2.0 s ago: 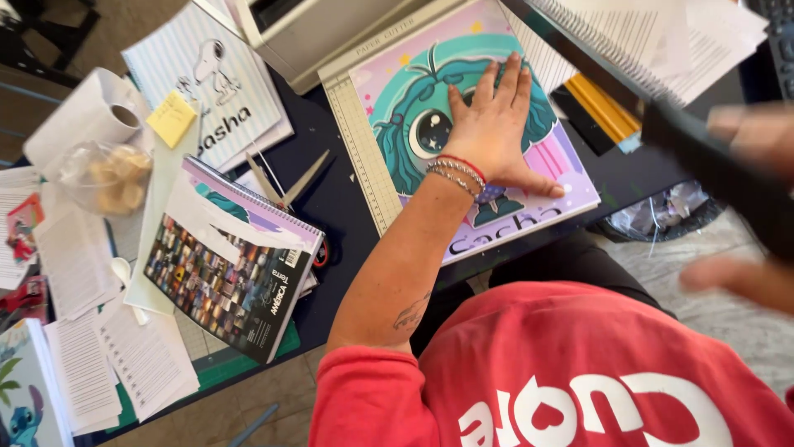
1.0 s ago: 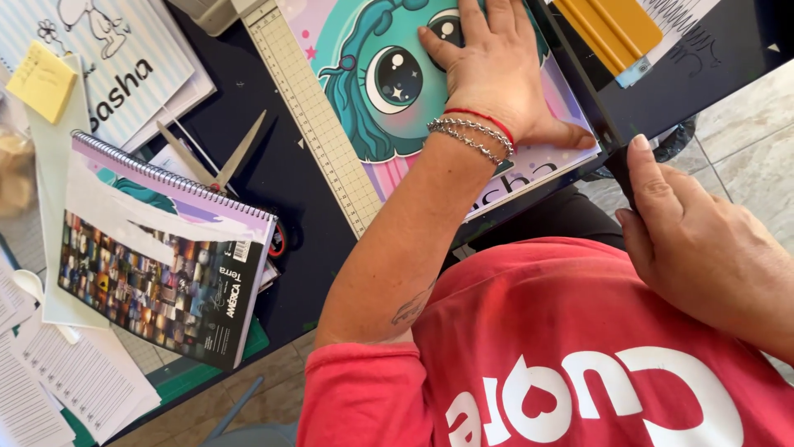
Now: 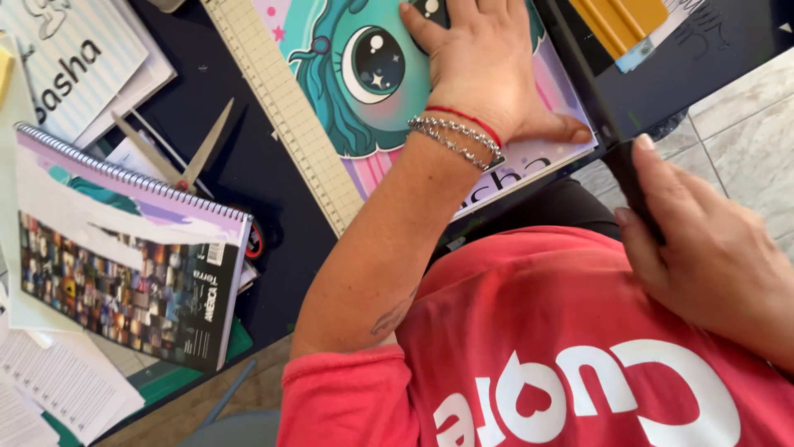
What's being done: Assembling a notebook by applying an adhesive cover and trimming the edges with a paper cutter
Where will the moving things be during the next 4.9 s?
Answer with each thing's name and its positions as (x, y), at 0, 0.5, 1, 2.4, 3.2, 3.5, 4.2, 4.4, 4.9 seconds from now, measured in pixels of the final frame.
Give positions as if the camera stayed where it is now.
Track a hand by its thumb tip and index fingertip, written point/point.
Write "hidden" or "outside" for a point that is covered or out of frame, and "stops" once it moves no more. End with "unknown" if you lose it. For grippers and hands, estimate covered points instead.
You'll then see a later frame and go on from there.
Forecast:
teal cartoon adhesive cover sheet: (419, 65) (422, 64) (422, 65) (396, 140) (385, 139) (388, 135) (394, 264) (394, 323) (394, 396)
paper cutter blade arm with black handle: (608, 134) (609, 137) (603, 135) (651, 104) stops
left hand: (592, 144)/outside (594, 140)/outside (594, 141)/outside (528, 258)/(489, 147) (463, 242)/(488, 209) (468, 248)/(490, 217) (453, 399)/(464, 390) outside outside
right hand: (626, 219)/(639, 138) (628, 218)/(643, 142) (619, 216)/(639, 144) (599, 156)/(599, 135) (546, 209)/(552, 225) (573, 186)/(576, 238) (477, 217)/(453, 245) (472, 186)/(451, 216) (476, 266)/(429, 223)

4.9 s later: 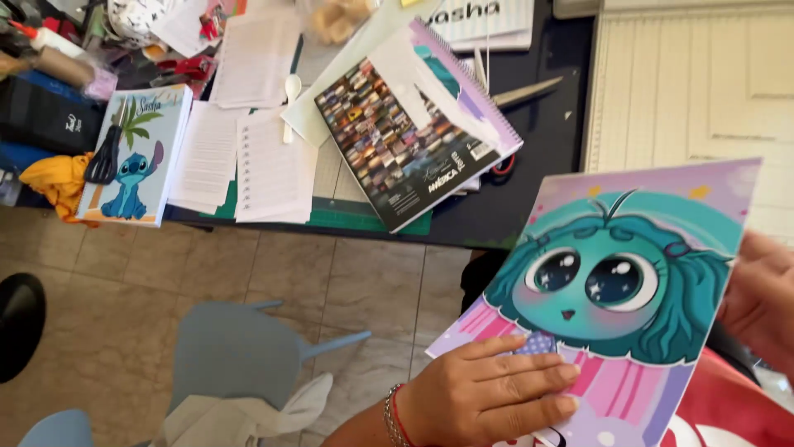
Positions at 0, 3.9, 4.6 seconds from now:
teal cartoon adhesive cover sheet: (602, 304) outside (745, 161)
spiral notebook with torn collage cover: (416, 124) (639, 218) (745, 165)
left hand: (541, 440)/(574, 403) (650, 47)/outside (633, 115)/(644, 54)
right hand: (701, 277)/(667, 228) outside outside

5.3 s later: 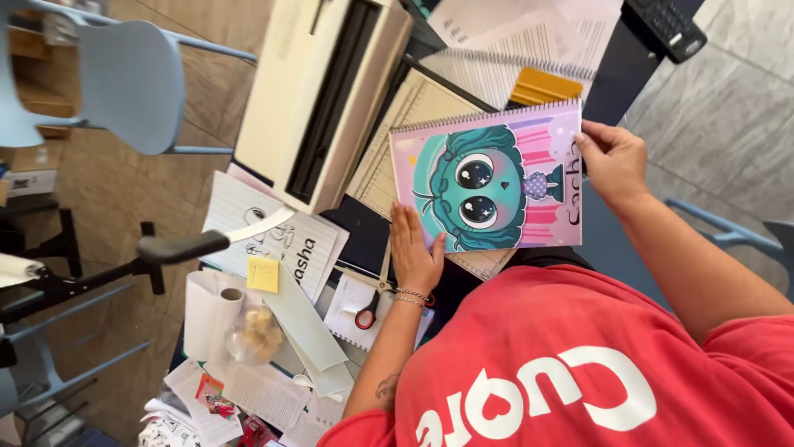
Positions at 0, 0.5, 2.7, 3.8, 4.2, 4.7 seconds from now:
teal cartoon adhesive cover sheet: (489, 181) (483, 180) (494, 183) (401, 248) outside outside
spiral notebook with torn collage cover: (489, 174) (482, 171) hidden (474, 352) stops
left hand: (443, 234)/(406, 207) (437, 232)/(403, 206) (420, 258)/(400, 243) (324, 308)/(310, 292) outside outside
right hand: (577, 136)/(579, 124) (574, 136)/(577, 125) (569, 144)/(568, 131) (542, 224)/(550, 198) (382, 368)/(377, 358) outside

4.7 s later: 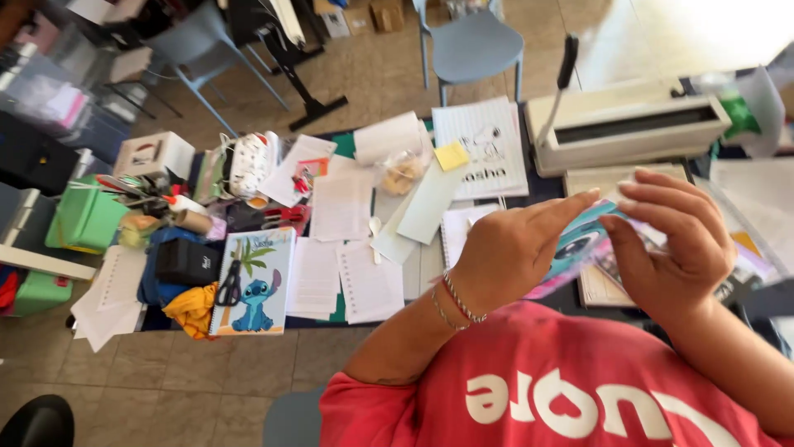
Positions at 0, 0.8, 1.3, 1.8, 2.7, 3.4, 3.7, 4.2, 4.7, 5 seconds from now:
teal cartoon adhesive cover sheet: (581, 242) (597, 220) (608, 230) (612, 221) (624, 223) (624, 227) (631, 227) (620, 235) (617, 246) (616, 252)
left hand: (560, 228)/(594, 196) (595, 253)/(620, 232) (594, 252)/(623, 233) (596, 252)/(622, 232) (605, 251)/(632, 232) (607, 255)/(634, 236) (612, 256)/(638, 237) (573, 261)/(624, 241) (621, 269)/(631, 262) (593, 221)/(597, 223)
right hand: (607, 214)/(625, 209) (618, 250)/(640, 264) (619, 251)/(641, 263) (621, 251)/(639, 264) (630, 252)/(648, 265) (632, 254)/(647, 268) (638, 253)/(653, 273) (623, 254)/(641, 254) (633, 265)/(633, 267) (649, 271)/(653, 275)

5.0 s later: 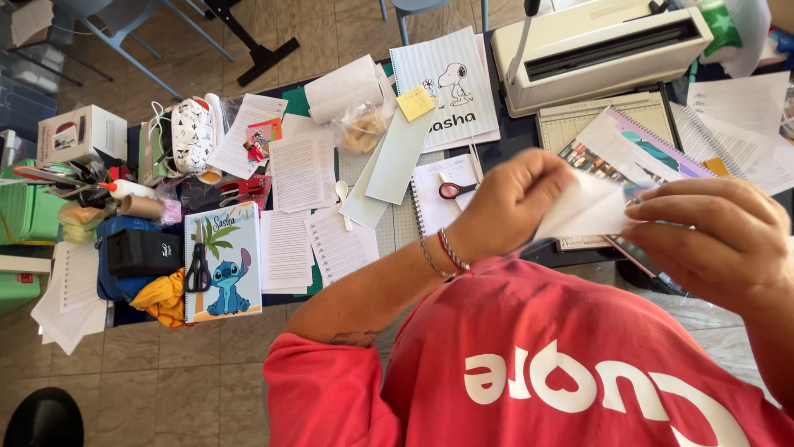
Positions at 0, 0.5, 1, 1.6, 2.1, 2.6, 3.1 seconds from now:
teal cartoon adhesive cover sheet: (589, 214) (559, 200) (605, 187) (666, 197) (646, 252) (670, 287) (742, 194)
left hand: (565, 179)/(569, 180) (598, 184)/(604, 141) (574, 164)/(619, 140) (574, 231)/(629, 186) (552, 187)/(587, 163) (604, 284)/(621, 294) (638, 243)/(638, 197)
right hand: (625, 234)/(629, 239) (607, 197)/(592, 186) (654, 214)/(619, 198) (711, 229)/(678, 214) unknown

